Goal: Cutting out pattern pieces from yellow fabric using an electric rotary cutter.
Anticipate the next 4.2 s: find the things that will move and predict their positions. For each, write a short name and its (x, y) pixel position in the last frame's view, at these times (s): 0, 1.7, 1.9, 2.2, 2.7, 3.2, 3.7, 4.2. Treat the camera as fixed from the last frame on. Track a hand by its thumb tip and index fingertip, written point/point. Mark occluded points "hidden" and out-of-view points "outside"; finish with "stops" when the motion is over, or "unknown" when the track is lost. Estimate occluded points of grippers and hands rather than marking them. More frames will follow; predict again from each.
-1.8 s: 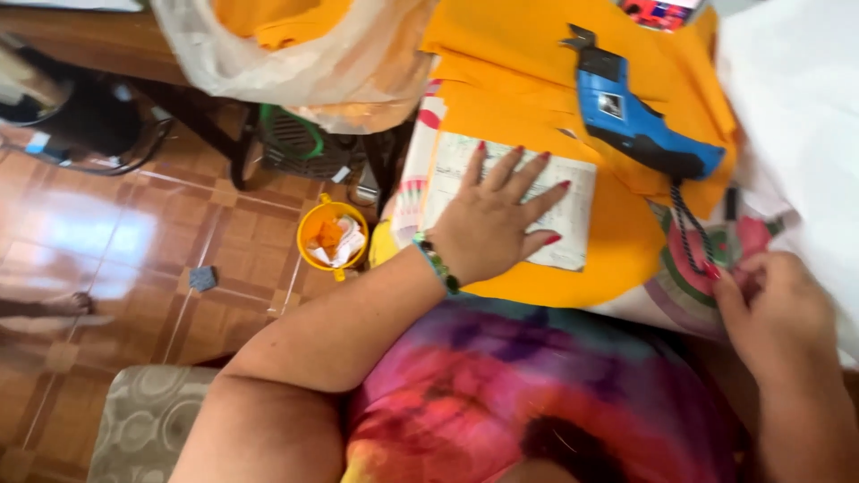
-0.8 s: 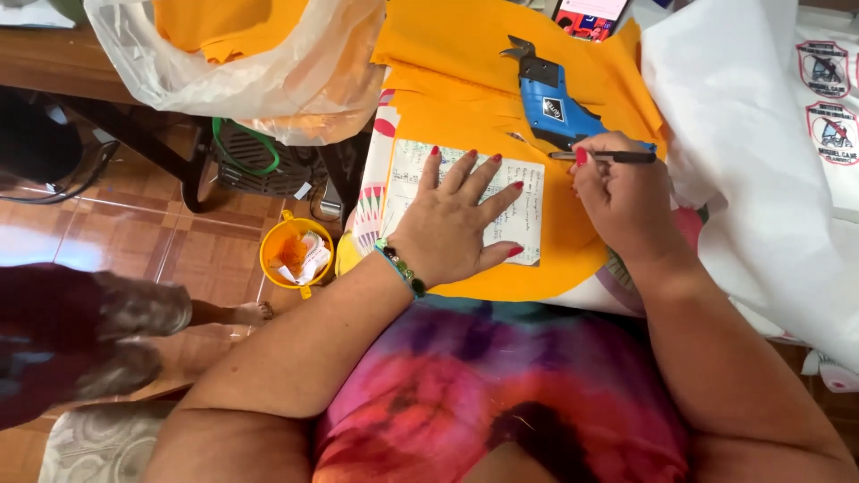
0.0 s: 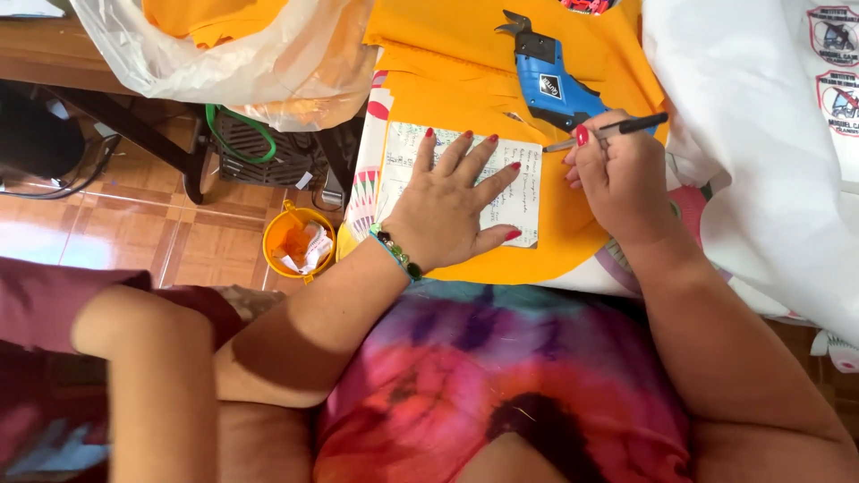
black-capped ballpoint pen: (605, 133) (577, 150) (580, 143) (585, 130) (593, 108) (603, 83) (573, 92) (543, 85)
left hand: (522, 230)/(513, 174) (506, 231)/(500, 159) (429, 226)/(389, 132) (394, 220)/(360, 154) (420, 213)/(391, 151) (519, 231)/(509, 168) (524, 232)/(510, 170) (526, 231)/(508, 168)
right hand: (587, 132)/(574, 149) (555, 153)/(556, 153) unknown

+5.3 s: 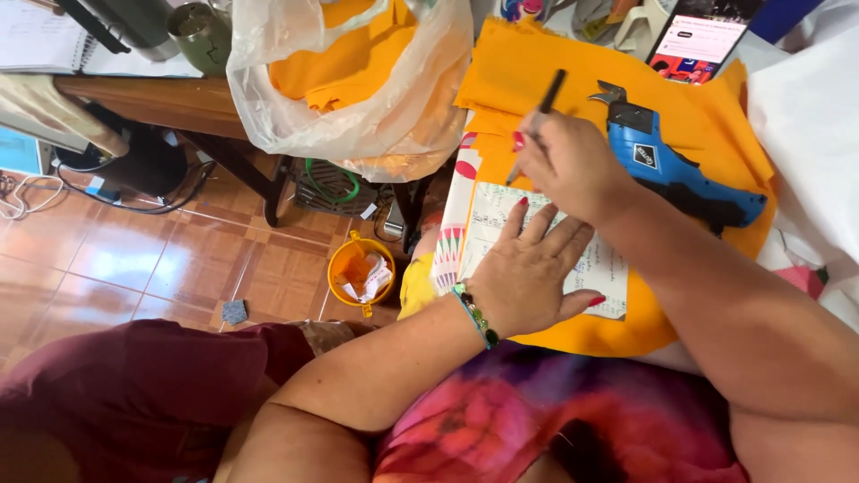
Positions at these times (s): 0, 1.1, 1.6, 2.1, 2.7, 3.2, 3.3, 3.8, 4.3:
black-capped ballpoint pen: (536, 127) (666, 200) (582, 280) (540, 296) (573, 310) (696, 335) (693, 331) (530, 298) (698, 327)
left hand: (605, 297)/(587, 228) (589, 279)/(594, 225) (570, 254)/(584, 229) (568, 249)/(583, 230) (571, 257)/(584, 231) (573, 258)/(586, 230) (571, 255)/(586, 228) (568, 247)/(584, 231) (577, 260)/(590, 231)
right hand: (517, 143)/(518, 151) (637, 198)/(642, 198) (545, 290)/(530, 282) (500, 299)/(491, 290) (544, 310)/(539, 308) (654, 334)/(648, 327) (656, 330)/(648, 328) (518, 299)/(512, 300) (652, 329)/(638, 324)

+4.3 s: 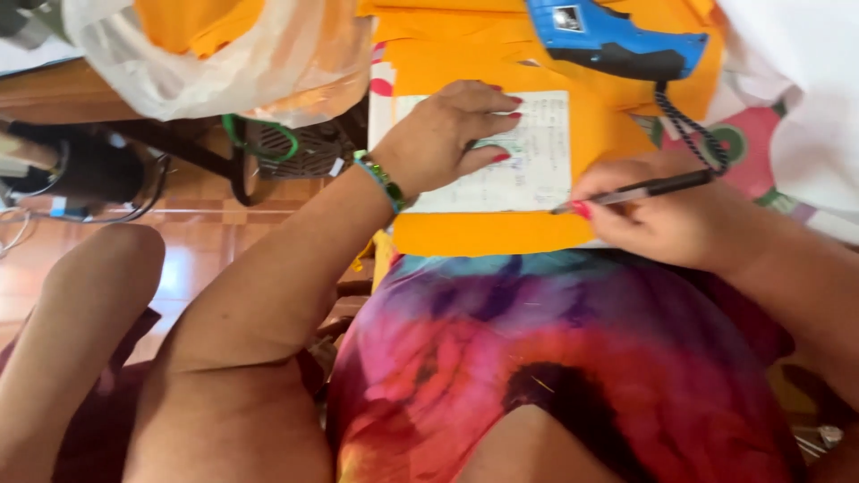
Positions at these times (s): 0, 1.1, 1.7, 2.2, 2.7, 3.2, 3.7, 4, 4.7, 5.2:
white paper template with handwriting: (483, 153) (483, 153) (483, 153) (470, 140) outside outside hidden hidden hidden hidden
black-capped ballpoint pen: (634, 192) (745, 173) stops
left hand: (507, 155)/(519, 121) (505, 146)/(514, 107) (506, 104)/(462, 80) (473, 81)/(437, 80) outside outside outside (531, 162)/(555, 136) (533, 158)/(558, 123) (516, 173)/(538, 132)
right hand: (588, 206)/(575, 204) (546, 182)/(525, 163) (553, 189)/(534, 166) (582, 172)/(558, 104) (563, 188)/(538, 148) (564, 191)/(542, 170) (562, 194)/(548, 182) (564, 200)/(556, 185) (570, 199)/(554, 187) (566, 210)/(539, 190)

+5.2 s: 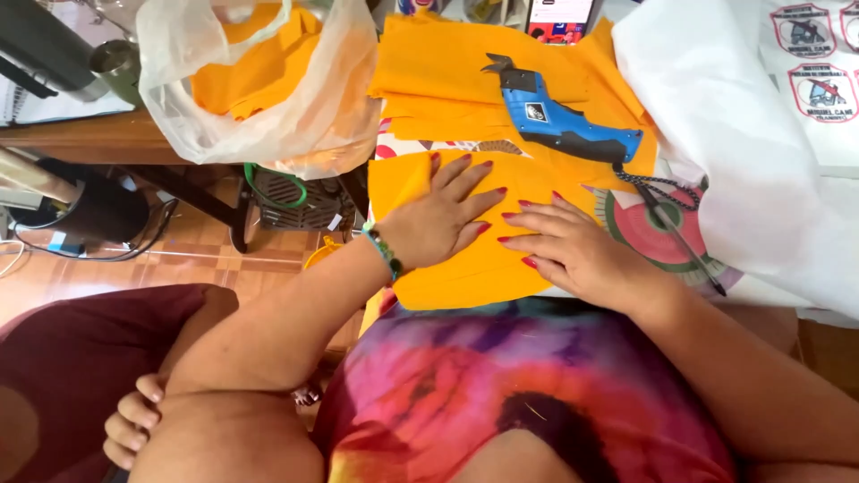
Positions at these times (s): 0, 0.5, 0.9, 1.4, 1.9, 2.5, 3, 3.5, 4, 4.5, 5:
blue electric fabric cutter: (562, 125) (562, 125) (556, 126) (557, 129) (604, 241) (662, 301) (649, 303) (636, 301) (632, 302) (620, 289) (613, 278)
left hand: (486, 225)/(505, 193) (482, 226)/(487, 190) (497, 246)/(486, 187) (488, 244)/(482, 190) (486, 248)/(486, 193) (484, 249)/(483, 192) (484, 255)/(483, 191) (486, 260)/(483, 190) (488, 263)/(475, 182) (490, 264)/(461, 175) (491, 267)/(461, 175)
right hand: (526, 258)/(503, 239) (538, 218)/(513, 214) (549, 152)/(561, 94) (552, 151)/(561, 93) (630, 284)/(613, 244) (681, 310)/(679, 327) (666, 310)/(658, 304) (644, 319)/(651, 334) (640, 324)/(652, 347) (625, 308)/(640, 339) (620, 296)/(629, 327)

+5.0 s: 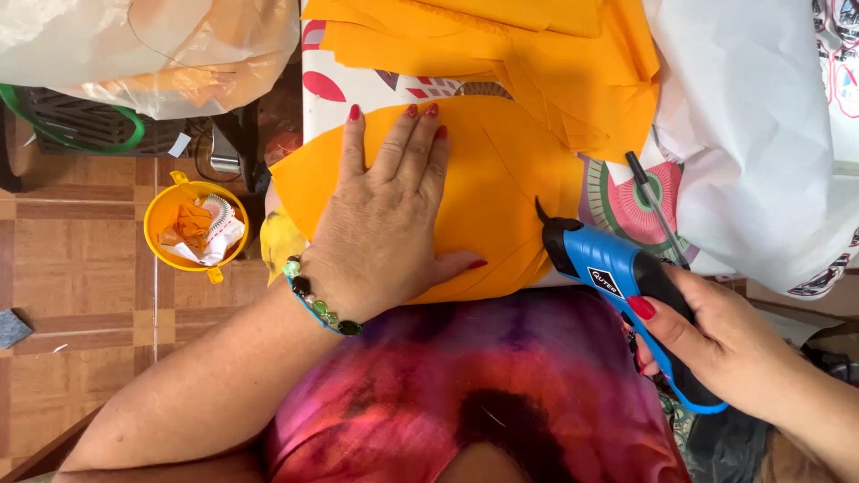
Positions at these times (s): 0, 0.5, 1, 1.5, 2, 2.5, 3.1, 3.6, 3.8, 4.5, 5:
blue electric fabric cutter: (628, 278) (622, 268) (625, 272) (620, 264) (620, 262) (616, 257) (608, 249) (609, 247) (601, 241) (595, 231) (585, 217)
left hand: (483, 262)/(444, 133) (483, 263)/(443, 133) (477, 265)/(494, 198) (479, 270)/(502, 224) stops
right hand: (639, 300)/(631, 324) (630, 295)/(627, 317) (633, 297)/(632, 317) (628, 287)/(630, 314) (628, 283)/(635, 316) (622, 281)/(628, 307) (616, 272)/(620, 300) (615, 269)/(619, 299) (609, 263)/(606, 290) (600, 256)/(596, 274) (590, 238)/(589, 263)

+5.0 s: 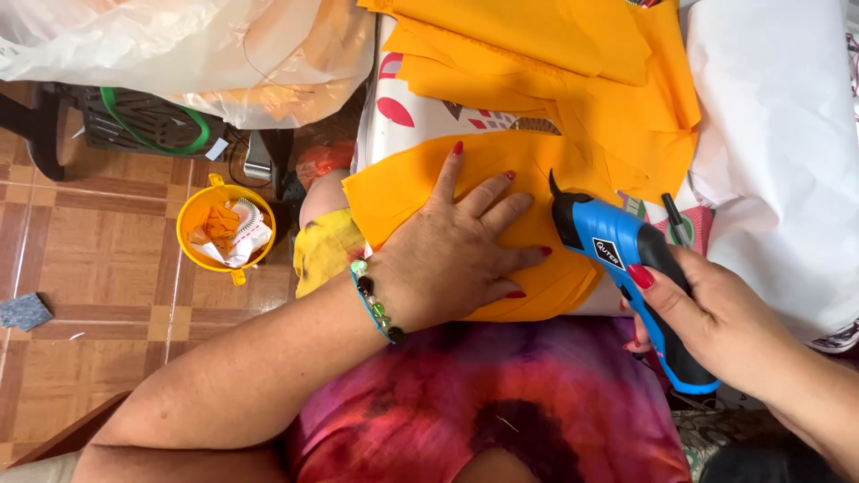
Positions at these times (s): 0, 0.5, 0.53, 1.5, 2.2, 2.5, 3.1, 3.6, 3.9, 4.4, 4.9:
blue electric fabric cutter: (629, 251) (623, 238) (623, 237) (609, 208) (592, 171) (658, 114) (646, 113) (651, 126) stops
right hand: (636, 272)/(631, 296) (630, 259)/(623, 276) (630, 258)/(622, 275) (614, 225)/(621, 256) (592, 182)/(592, 215) (649, 177)/(674, 132) (601, 148)/(672, 74) (582, 256)/(561, 202) (575, 236)/(563, 209) (596, 211)/(584, 200) (608, 154)/(608, 164)

